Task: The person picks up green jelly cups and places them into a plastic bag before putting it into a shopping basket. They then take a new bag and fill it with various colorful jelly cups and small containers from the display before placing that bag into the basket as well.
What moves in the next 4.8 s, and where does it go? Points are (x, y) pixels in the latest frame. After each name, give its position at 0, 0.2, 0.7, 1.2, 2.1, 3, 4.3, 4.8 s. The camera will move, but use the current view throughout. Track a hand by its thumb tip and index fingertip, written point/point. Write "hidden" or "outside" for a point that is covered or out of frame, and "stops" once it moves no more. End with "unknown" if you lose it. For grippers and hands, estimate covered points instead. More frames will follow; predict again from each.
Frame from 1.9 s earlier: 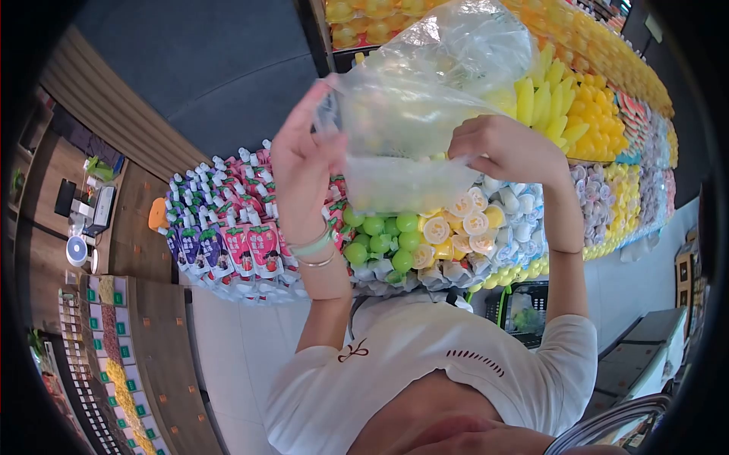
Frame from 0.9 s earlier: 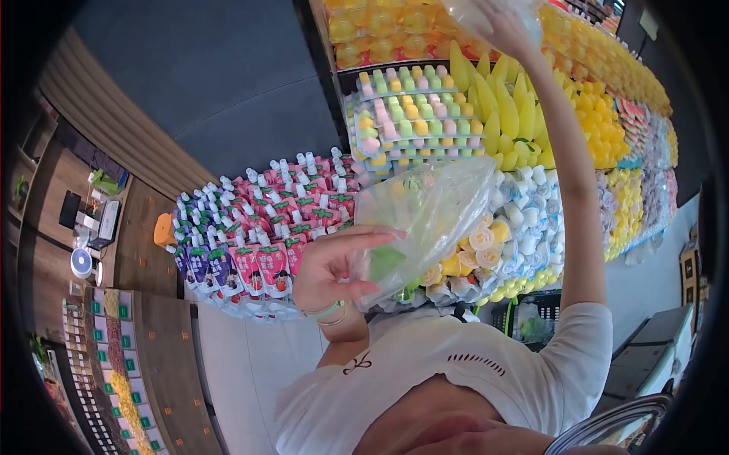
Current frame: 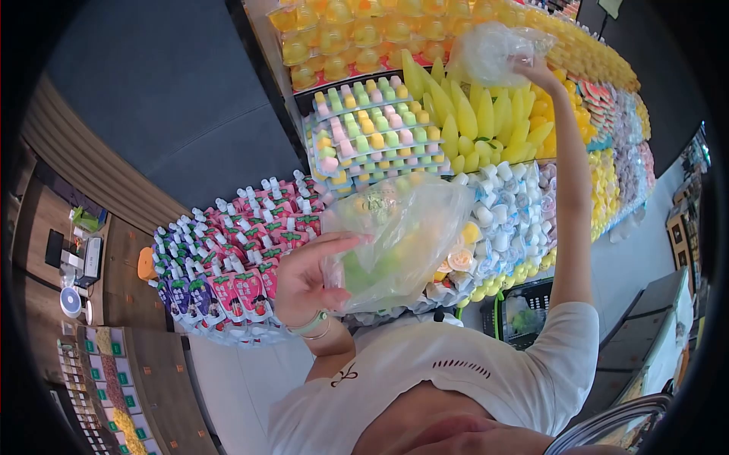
clear plastic bag: (396, 239) (399, 240) (396, 242) (387, 239) (393, 241) (374, 229) (365, 244) (355, 247)
bunch of clear plastic bags: (496, 55) (502, 54) (513, 61) (442, 25) (461, 38) stops
strip of pastel jelly cups: (360, 96) (360, 96) (360, 96) (360, 96) (359, 94) (482, 120) (357, 223) (347, 230)
left hand: (350, 299)/(352, 241) (351, 296)/(351, 238) (345, 299)/(342, 238) (331, 299)/(329, 242) (340, 300)/(333, 237) (334, 267)/(288, 196) (328, 291)/(288, 220) (321, 297)/(282, 228)
right hand: (512, 65)/(510, 59) (557, 34)/(551, 32) (498, 64)/(505, 42) (439, 19)/(438, 16) (393, 79)/(392, 73) (474, 130)/(440, 114) (367, 86)/(363, 75) (368, 91)/(358, 80)

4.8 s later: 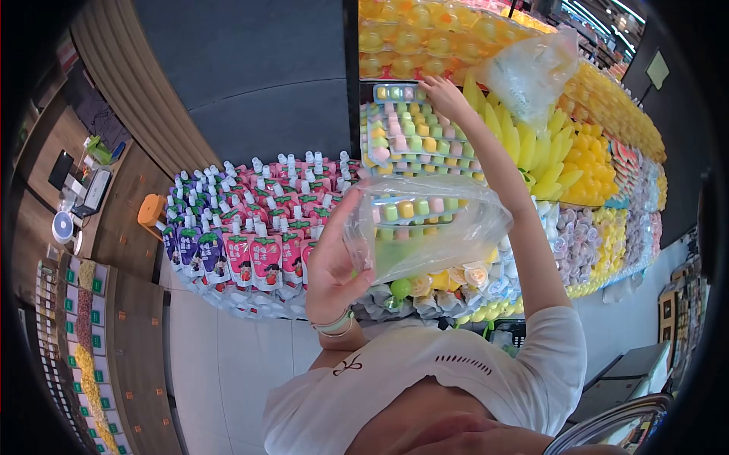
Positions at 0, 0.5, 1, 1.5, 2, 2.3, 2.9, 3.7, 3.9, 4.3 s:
clear plastic bag: (424, 227) (432, 220) (420, 220) (422, 195) (417, 203) (413, 186) (450, 221) (532, 377) (528, 386) (580, 377)
strip of pastel jelly cups: (416, 212) (428, 206) (425, 212) (440, 205) (449, 235) (450, 237) (504, 341) (560, 375) (563, 377) (569, 380)
strip of pastel jelly cups: (410, 93) (515, 94) (414, 195) (436, 188) (442, 217) (443, 213) (480, 284) (560, 357) (565, 362) (575, 371)
left hand: (376, 270)/(354, 193) (388, 258)/(356, 179) (384, 255)/(344, 174) (362, 212)/(332, 164) (372, 222)/(328, 169) (398, 221)/(386, 190) (390, 215)/(393, 218) (536, 378)/(540, 376) (541, 397)/(542, 394) (560, 369)/(564, 352)
right hand: (429, 97)/(423, 84) (501, 98)/(527, 84) (445, 206)/(429, 187) (468, 224)/(478, 173) (468, 182)/(464, 175) (458, 158)/(450, 154) (536, 184)/(535, 159) (547, 421)/(559, 380) (542, 401)/(553, 381) (601, 388)/(595, 388)

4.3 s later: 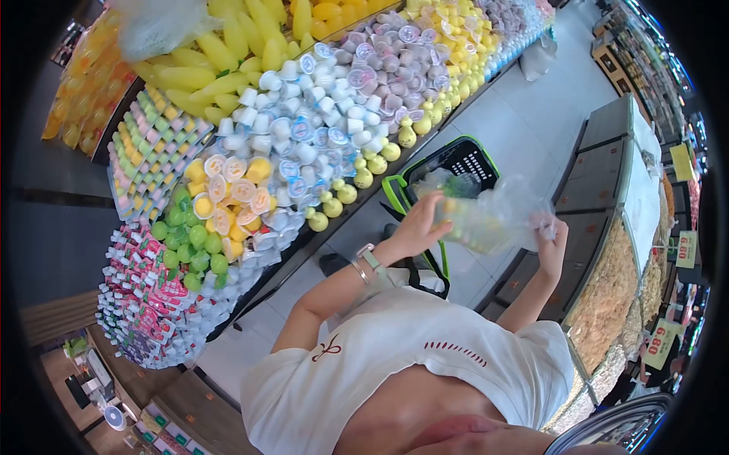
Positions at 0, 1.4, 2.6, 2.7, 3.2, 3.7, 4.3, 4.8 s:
clear plastic bag: (492, 218) (437, 201) (431, 202) (426, 201) (436, 197) hidden hidden hidden
bunch of clear plastic bags: (162, 25) (162, 25) (162, 25) (162, 25) (162, 25) (162, 25) (164, 18) (130, 77)
left hand: (450, 223)/(445, 197) (459, 240)/(442, 242) (464, 234)/(449, 235) (464, 234)/(450, 234) (437, 201)/(429, 194) (323, 185)/(328, 183) (262, 219)/(266, 213) (137, 125)/(86, 138)
right hand: (540, 221)/(530, 222) (447, 221)/(444, 221) (427, 224)/(429, 228) (429, 224)/(435, 226) (444, 202)/(448, 203) outside outside (180, 12)/(167, 8)

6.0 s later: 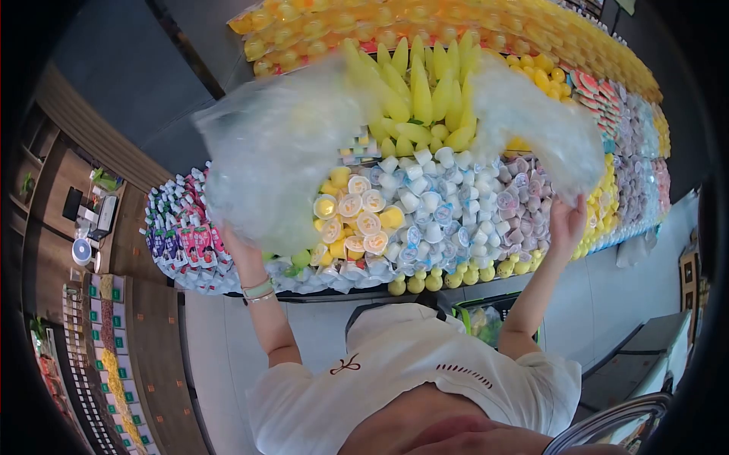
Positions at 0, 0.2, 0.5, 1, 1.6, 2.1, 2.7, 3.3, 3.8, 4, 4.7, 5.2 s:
clear plastic bag: hidden hidden hidden hidden hidden (490, 322) (490, 322) (511, 330) (535, 319) (543, 314) (583, 300) (599, 291)
bunch of clear plastic bags: (279, 154) (224, 110) (289, 56) (267, 60) stops
second clear plastic bag: (541, 125) (534, 243) (527, 279) (519, 301) (518, 294) (526, 329) (502, 348) (508, 357) (557, 343) (565, 342) (604, 321) (625, 312)
black and green shopping basket: (496, 318) (496, 318) (496, 318) (496, 318) (496, 318) (496, 318) (507, 335) (516, 335) (535, 327) (545, 317) (581, 298) (594, 295)
left hand: (230, 210)/(230, 195) (216, 180)/(223, 163) (257, 99)/(264, 92) (283, 103)/(299, 109) (465, 326)/(493, 312) (492, 358)/(508, 327) (474, 356)/(479, 347) (494, 352)/(486, 348) (553, 341)/(545, 339) (563, 342)/(556, 340) (600, 323)/(596, 322) (622, 304)/(619, 303)
right hand: (582, 194)/(579, 176) (569, 253)/(565, 241) (572, 284)/(570, 273) (565, 302)/(564, 294) (557, 300)/(559, 294) (550, 336)/(552, 329) (507, 387)/(499, 383) (506, 389)/(501, 397) (551, 378)/(545, 386) (557, 376)/(550, 387) (594, 356)/(587, 365) (614, 336)/(607, 344)

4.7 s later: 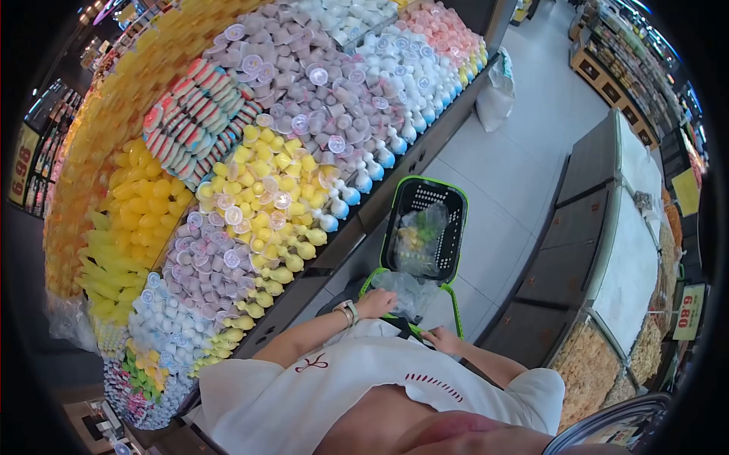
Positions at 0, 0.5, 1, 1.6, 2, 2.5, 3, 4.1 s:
clear plastic bag: (415, 241) (439, 210) (463, 181) (486, 141) (486, 141) (486, 141) (486, 141) hidden
second clear plastic bag: (404, 293) (451, 250) (455, 201) (506, 150) (480, 155) (446, 170) (393, 229) (432, 159)
black and green shopping basket: (425, 230) (450, 205) (474, 178) (491, 138) stops
left hand: (395, 304)/(390, 303) (434, 248)/(430, 247) (456, 207)/(449, 210) (498, 155)/(491, 163) (455, 176)/(459, 184) (420, 186)/(430, 194) (379, 246)/(382, 251) (414, 167)/(412, 167)
right hand: (423, 335)/(429, 341) (451, 289)/(453, 298) (475, 245)/(480, 254) (513, 146)/(507, 154) (472, 179)/(468, 174) (439, 159)/(446, 154) (415, 217)/(416, 213) (446, 158)/(446, 159)

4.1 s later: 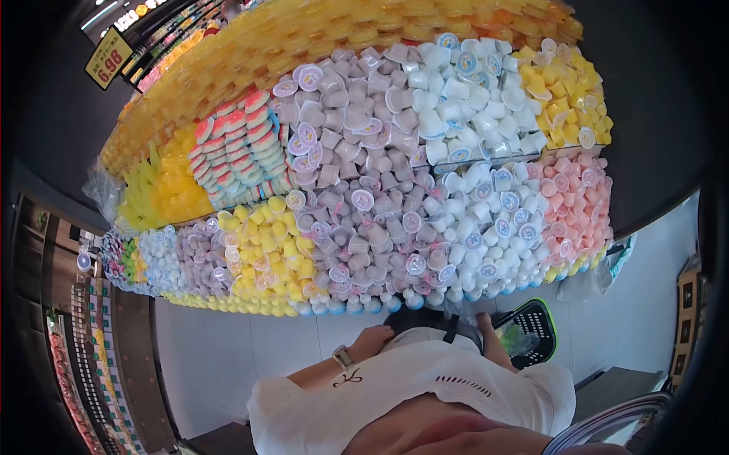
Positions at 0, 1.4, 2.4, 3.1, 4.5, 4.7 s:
second clear plastic bag: (465, 309) (482, 313) hidden (454, 317) (349, 317) (348, 324)
left hand: (390, 342)/(390, 340) (375, 331)/(386, 319) (393, 334)/(392, 333) (398, 342)/(394, 340) stops
right hand: (476, 321)/(476, 321) (485, 316)/(485, 314) (489, 318)/(493, 315) (463, 318)/(471, 315) (394, 353)/(369, 338) (393, 357)/(369, 346)

